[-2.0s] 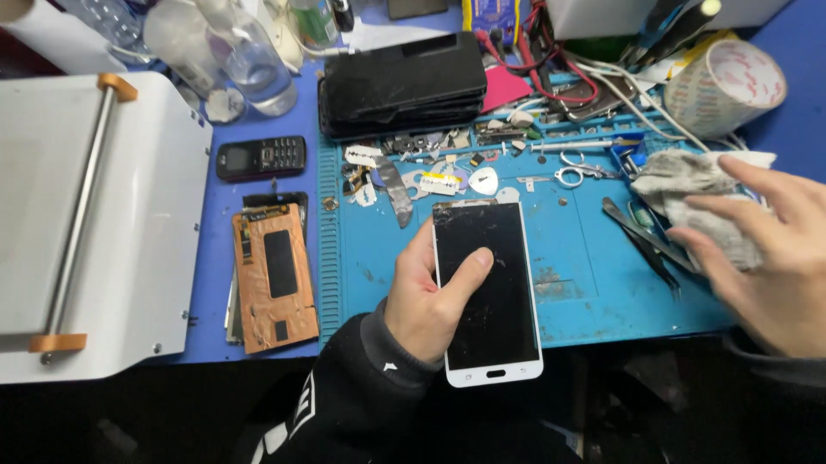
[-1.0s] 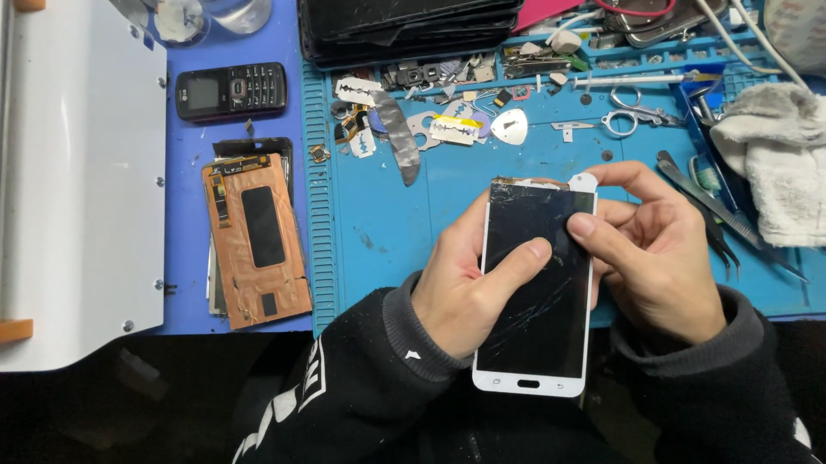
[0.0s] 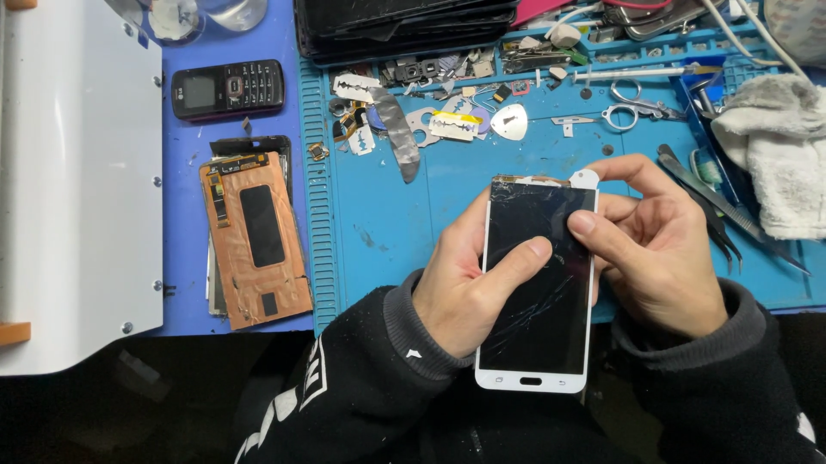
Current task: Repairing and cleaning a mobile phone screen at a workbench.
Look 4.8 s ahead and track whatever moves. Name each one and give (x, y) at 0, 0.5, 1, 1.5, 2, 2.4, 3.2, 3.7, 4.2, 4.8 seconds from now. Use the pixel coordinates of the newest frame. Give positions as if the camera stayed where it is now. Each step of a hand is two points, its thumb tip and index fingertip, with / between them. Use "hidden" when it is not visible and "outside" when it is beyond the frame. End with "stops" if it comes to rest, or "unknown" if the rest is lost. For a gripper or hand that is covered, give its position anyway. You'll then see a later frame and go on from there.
cracked white phone screen: (537, 284) (536, 286) (536, 287) (596, 205) (521, 259) (516, 219) (459, 234) (476, 240) (458, 234) (443, 240)
white cleaning cloth: (777, 152) (777, 152) (777, 152) (777, 152) (777, 152) (777, 152) (777, 152) (818, 148) outside outside
short green and white toothbrush: (706, 168) (706, 168) (706, 168) (706, 168) (706, 168) (706, 168) (706, 168) (706, 168) (706, 168) (725, 183)
left hand: (536, 251)/(553, 204) (535, 251)/(554, 211) (534, 253)/(553, 215) (523, 264)/(529, 197) (462, 280)/(479, 235) (443, 244)/(460, 170) (414, 194)/(524, 209) (406, 215)/(535, 215) (425, 217)/(515, 201) (487, 250)/(488, 197)
right hand: (582, 226)/(588, 179) (583, 228)/(589, 181) (583, 229)/(588, 182) (677, 191)/(704, 154) (600, 251)/(613, 209) (584, 226)/(585, 198) (630, 258)/(624, 228) (812, 194)/outside outside (740, 195)/(749, 158)

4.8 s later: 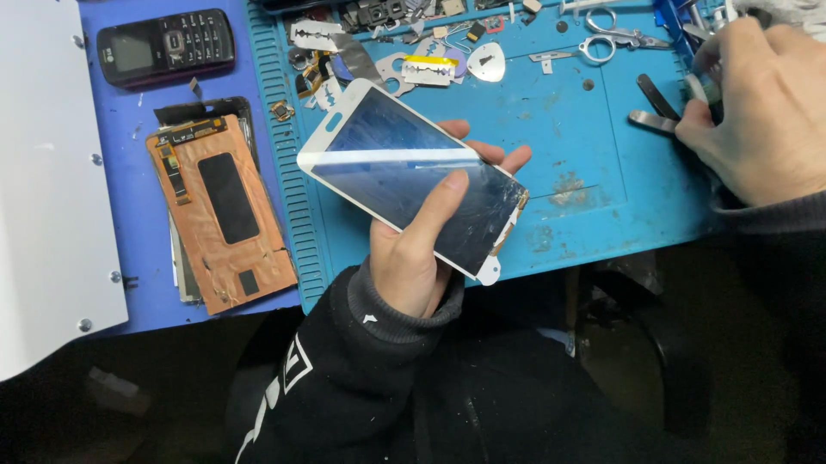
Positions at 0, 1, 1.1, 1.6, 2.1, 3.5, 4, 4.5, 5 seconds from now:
cracked white phone screen: (413, 180) (403, 177) (405, 178) (405, 177) (410, 183) (428, 190) (437, 177) stops
short green and white toothbrush: (700, 90) (569, 219) (566, 214) (587, 164) (581, 144) (589, 137) (575, 174) (548, 207) (531, 233)
left hand: (463, 185)/(458, 125) (455, 182)/(446, 122) (457, 182)/(445, 123) (461, 183)/(437, 119) (460, 179)/(454, 121) (468, 185)/(474, 124) (476, 185)/(488, 127) (477, 195)/(495, 135) (478, 192)/(498, 134)
right hand: (712, 103)/(722, 60) (595, 237)/(601, 208) (595, 233)/(599, 207) (599, 166)/(595, 159) (588, 158)/(584, 148) (596, 141)/(580, 137) (601, 155)/(583, 151) (598, 153)/(582, 155) (584, 177)/(570, 177)

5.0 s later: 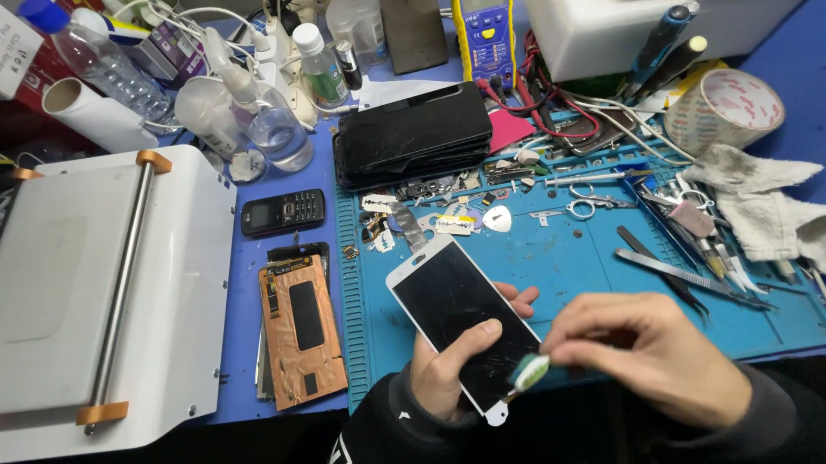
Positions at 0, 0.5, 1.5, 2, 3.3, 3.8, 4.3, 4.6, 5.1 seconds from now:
cracked white phone screen: (465, 325) (467, 328) (474, 334) (471, 325) (463, 331) (475, 337) (481, 341) (488, 342) (492, 347)
short green and white toothbrush: (534, 369) (556, 298) (574, 307) (545, 376) (599, 269) (599, 274) (599, 288) hidden hidden
left hand: (491, 334)/(505, 294) (492, 337)/(505, 295) (494, 338)/(512, 300) (497, 337)/(511, 298) (494, 333)/(496, 291) (499, 352)/(522, 312) (504, 365)/(527, 318) (505, 371)/(534, 322) (492, 362)/(533, 319)
right hand: (577, 328)/(566, 327) (582, 315)/(571, 318) (593, 306)/(582, 302) (586, 327)/(574, 327) (602, 305)/(593, 293) (621, 281)/(624, 270) (624, 301)/(622, 285) (552, 302)/(531, 251) (517, 265)/(496, 256)

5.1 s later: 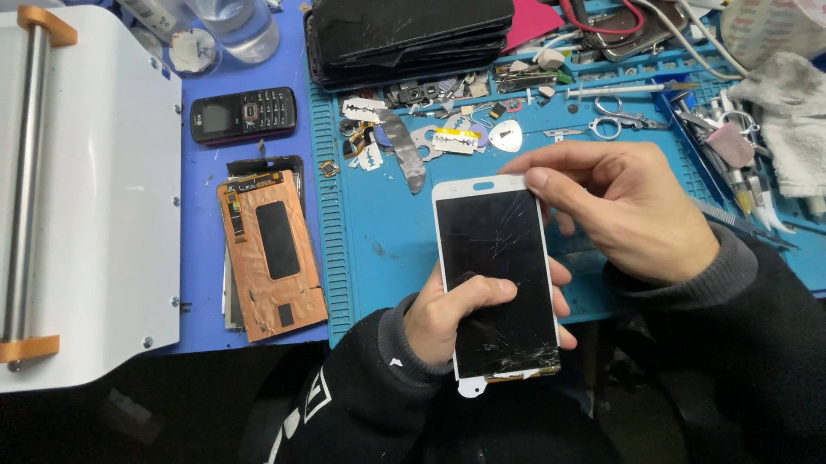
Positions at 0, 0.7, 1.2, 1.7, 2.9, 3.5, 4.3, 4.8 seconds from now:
cracked white phone screen: (497, 277) (500, 284) (500, 275) (511, 260) (515, 249) (519, 245) (526, 231) (534, 232)
left hand: (498, 294)/(545, 248) (500, 291)/(551, 263) (505, 272)/(551, 242) (447, 233)/(561, 231) (454, 232)/(556, 227) (454, 229)/(559, 225) (520, 261)/(548, 214) (528, 282)/(559, 226)
right hand: (535, 185)/(509, 174) (548, 159)/(524, 179) (534, 208)/(528, 190) (552, 197)/(544, 185) (559, 188)/(553, 171) (556, 188)/(550, 163) (566, 190)/(570, 158) (574, 177)/(575, 157)

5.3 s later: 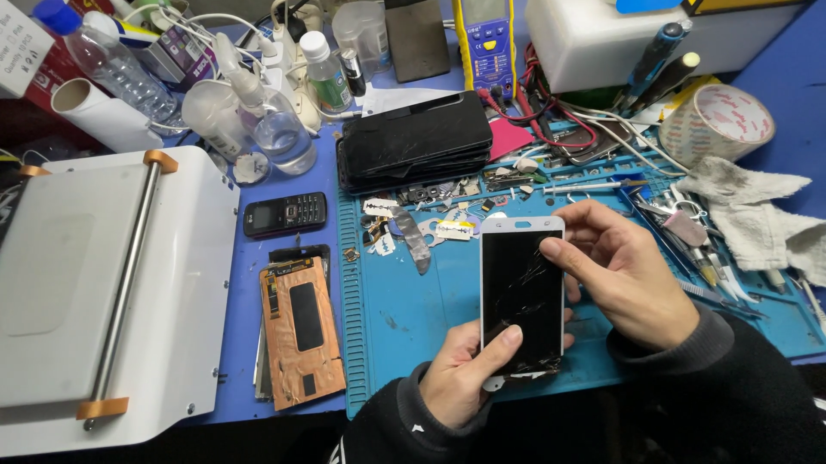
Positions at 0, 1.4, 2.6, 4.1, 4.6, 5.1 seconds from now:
cracked white phone screen: (523, 299) (532, 278) (570, 273) (539, 327) (553, 405) (546, 426)
left hand: (513, 333)/(548, 314) (507, 338)/(529, 292) (496, 323)/(507, 284) (482, 298)/(490, 290) (488, 366)/(497, 357) (481, 392)/(490, 380)
right hand: (549, 251)/(546, 231) (573, 231)/(575, 212) (633, 248)/(645, 240) (587, 340)/(580, 312) (611, 404)/(598, 373) (604, 417)/(582, 389)

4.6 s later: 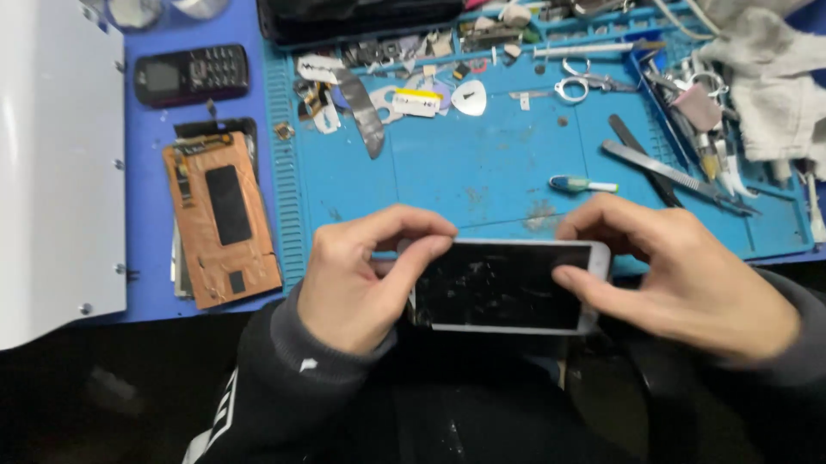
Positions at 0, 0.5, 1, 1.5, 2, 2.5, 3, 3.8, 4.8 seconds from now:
cracked white phone screen: (508, 286) (497, 308) (470, 341) (472, 297) (484, 247) (483, 241) (486, 241) (500, 237) (490, 236)
left hand: (440, 247)/(451, 236) (428, 275)/(441, 263) (405, 295)/(417, 287) (399, 262)/(410, 250) (420, 211)/(431, 202) (482, 268)/(469, 191) (491, 278)/(493, 198) (496, 276)/(500, 185) (495, 191)/(456, 172)
right hand: (571, 284)/(564, 252) (560, 296)/(542, 268) (545, 236)/(509, 173) (572, 241)/(550, 213) (567, 212)/(558, 192) (559, 208)/(551, 194) (555, 203)/(549, 177) (558, 209)/(551, 162) (499, 219)/(492, 169)

